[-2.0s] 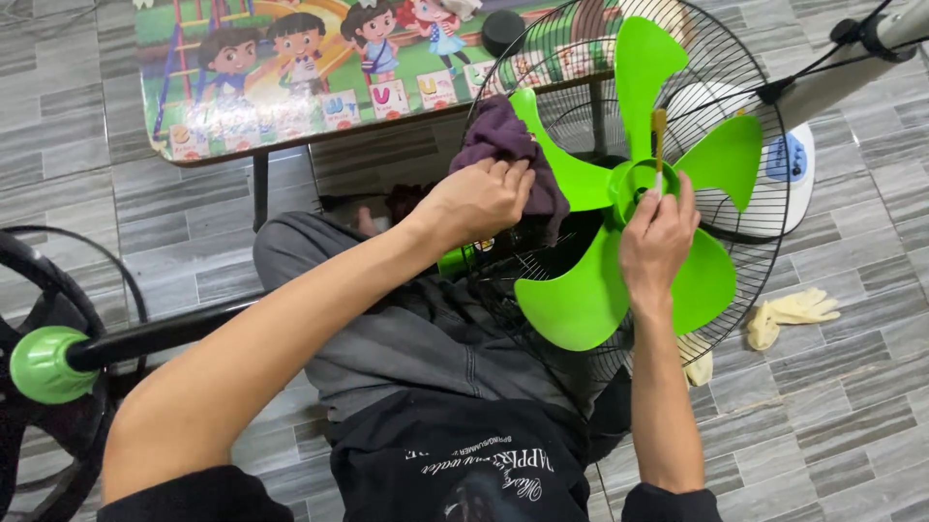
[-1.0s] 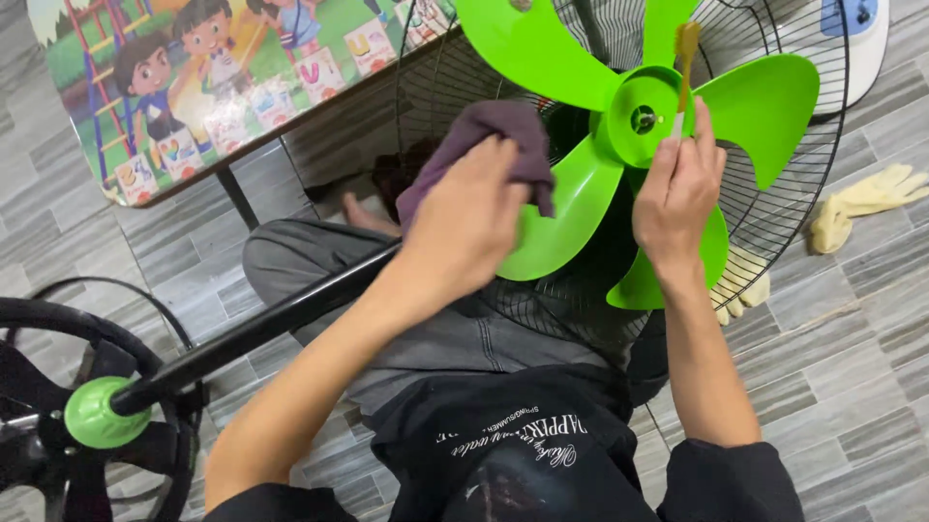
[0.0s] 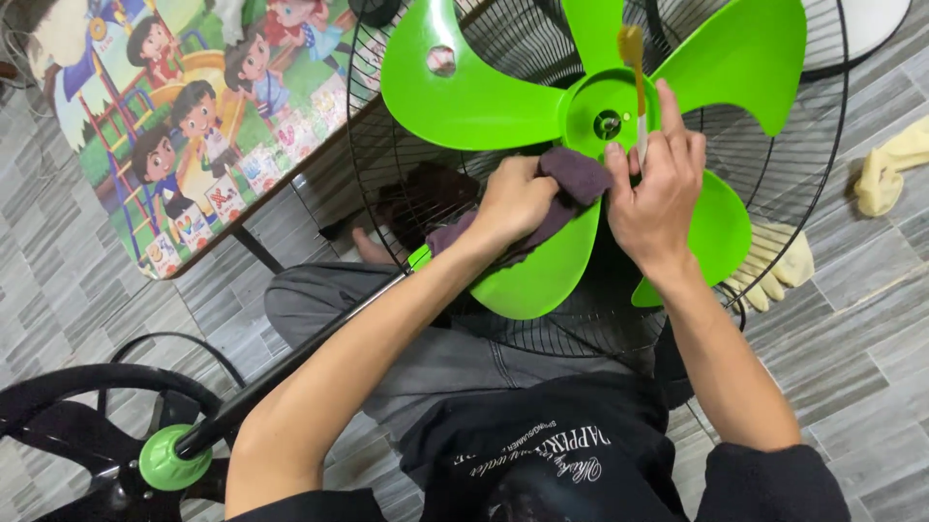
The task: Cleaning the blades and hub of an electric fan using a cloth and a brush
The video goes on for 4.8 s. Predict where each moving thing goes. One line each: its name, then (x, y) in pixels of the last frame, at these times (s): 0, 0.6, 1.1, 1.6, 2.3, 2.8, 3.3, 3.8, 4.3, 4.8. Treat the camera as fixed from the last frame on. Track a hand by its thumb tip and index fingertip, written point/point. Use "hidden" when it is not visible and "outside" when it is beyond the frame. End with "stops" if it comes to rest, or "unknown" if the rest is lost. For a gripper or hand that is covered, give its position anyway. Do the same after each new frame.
purple cloth: (544, 203) (545, 222) (546, 223) (544, 221) (540, 216) (540, 212) (542, 220) (503, 273) (506, 270) (434, 215)
yellow and white toothbrush: (639, 99) (614, 100) (595, 159) (597, 160) (647, 201) (564, 88) (560, 99) (553, 109) (561, 106) (600, 101)
green five-blade fan rotor: (607, 125) (592, 125) (577, 125) (570, 129) (576, 125) (566, 132) (577, 138) (570, 144) (572, 146) (585, 145)
left hand: (548, 183)/(557, 179) (535, 238)/(535, 215) (536, 236)/(533, 220) (532, 232)/(530, 220) (526, 230)/(530, 214) (532, 191)/(526, 174) (539, 205)/(542, 214) (466, 292)/(467, 282) (478, 278)/(457, 281) (402, 199)/(418, 212)
right hand: (609, 147)/(632, 173) (627, 135)/(624, 163) (619, 154)/(685, 192) (610, 167)/(687, 193) (678, 233)/(722, 275) (607, 157)/(606, 136) (597, 183)/(585, 97) (592, 192)/(585, 110) (588, 187)/(593, 120) (575, 172)/(621, 151)

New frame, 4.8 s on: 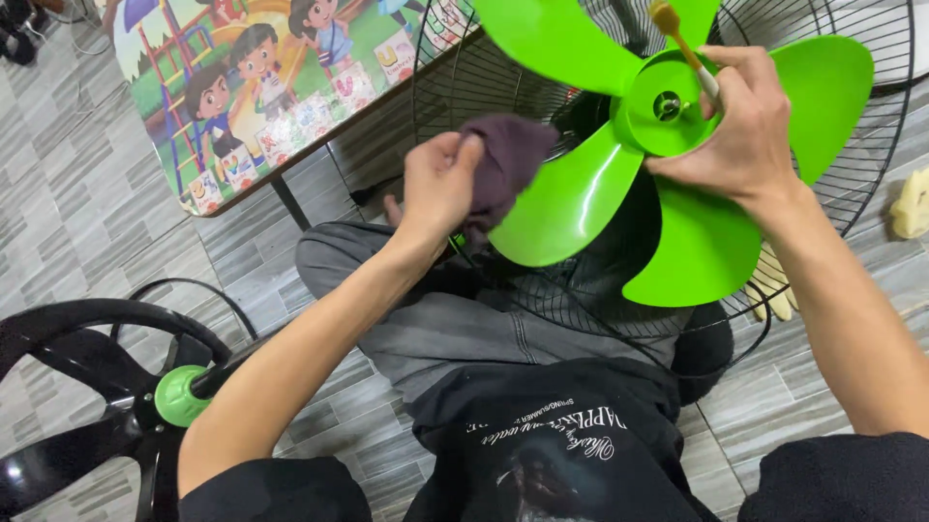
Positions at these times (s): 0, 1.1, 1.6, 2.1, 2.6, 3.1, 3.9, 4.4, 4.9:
purple cloth: (501, 162) (516, 149) (507, 178) (518, 196) (528, 199) (527, 158) (513, 150) (523, 196) (468, 215)
yellow and white toothbrush: (691, 58) (700, 55) (691, 57) (678, 53) (674, 64) (667, 68) (677, 53) (677, 72) (685, 62)
left hand: (473, 141)/(484, 159) (541, 216)/(547, 177) (503, 248)/(523, 206) (519, 268)/(534, 228) (542, 285)/(552, 227) (658, 209)/(594, 126) (626, 233)/(577, 126) (623, 299)/(601, 195) (564, 329)/(500, 232)
right hand: (650, 134)/(706, 114) (634, 108)/(702, 109) (640, 128)/(699, 115) (636, 129)/(694, 117) (638, 146)/(692, 130) (644, 143)/(691, 126) (641, 137)/(684, 123) (651, 152)/(698, 129) (649, 143)/(697, 127)

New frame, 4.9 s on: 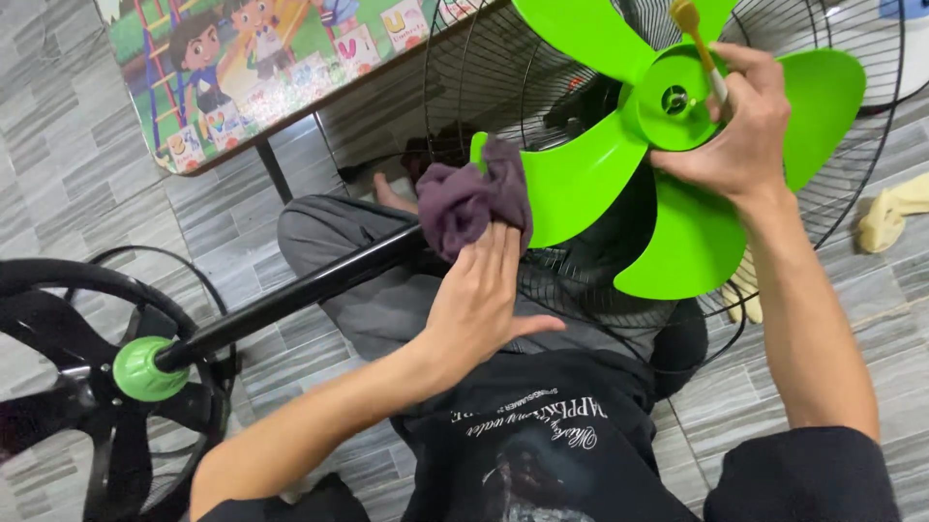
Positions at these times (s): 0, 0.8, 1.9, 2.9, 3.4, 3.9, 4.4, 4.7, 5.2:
purple cloth: (475, 200) (521, 211) (490, 143) (559, 162) (499, 131) (493, 125) (496, 120) (495, 99) (549, 205)
yellow and white toothbrush: (704, 55) (714, 59) (733, 48) (719, 46) (738, 63) (730, 49) (730, 46) (722, 54) (720, 51)
green five-blade fan rotor: (674, 100) (682, 103) (689, 93) (680, 89) (692, 70) (684, 77) (688, 85) stops
left hand: (567, 321)/(508, 220) (589, 339)/(549, 236) (629, 201)/(513, 129) (685, 235)/(619, 135) (461, 104)/(449, 69) (493, 154)/(464, 115) (485, 75)/(489, 37) (481, 78)/(478, 48) (529, 184)/(545, 169)
right hand: (659, 137)/(711, 123) (662, 143)/(720, 132) (649, 126)/(703, 94) (653, 118)/(700, 122) (660, 103)/(717, 108) (655, 110)/(700, 85) (655, 114)/(706, 116) (655, 126)/(708, 133) (649, 125)/(708, 138)

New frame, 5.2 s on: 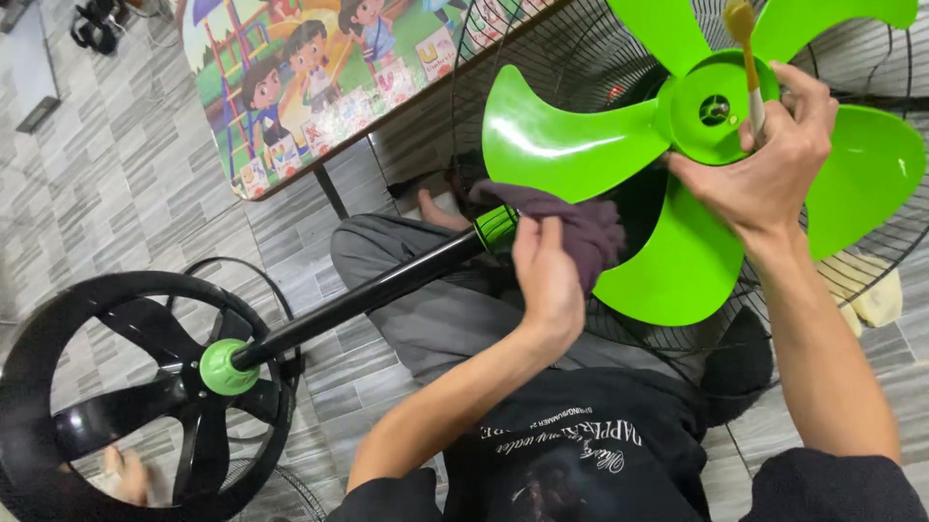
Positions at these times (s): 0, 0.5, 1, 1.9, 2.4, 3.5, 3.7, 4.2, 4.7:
purple cloth: (569, 229) (507, 200) (507, 219) (508, 174) (554, 235) (569, 188) (573, 181) (565, 197) (571, 191)
yellow and white toothbrush: (750, 70) (748, 78) (739, 86) (744, 92) (758, 75) (746, 83) (749, 83) (729, 93) (734, 85)
left hand: (549, 210)/(566, 194) (493, 171)/(503, 171) (503, 194)/(498, 193) (499, 145)/(507, 137) (528, 204)/(541, 193) (619, 259)/(644, 198) (616, 250)/(650, 186) (622, 254)/(647, 190) (632, 238)/(657, 179)
right hand: (677, 146)/(740, 159) (683, 146)/(742, 153) (690, 160)/(749, 156) (703, 163)/(756, 161) (697, 142)/(755, 151) (700, 146)/(747, 150) (731, 146)/(754, 141) (689, 163)/(736, 145) (690, 150)/(743, 151)

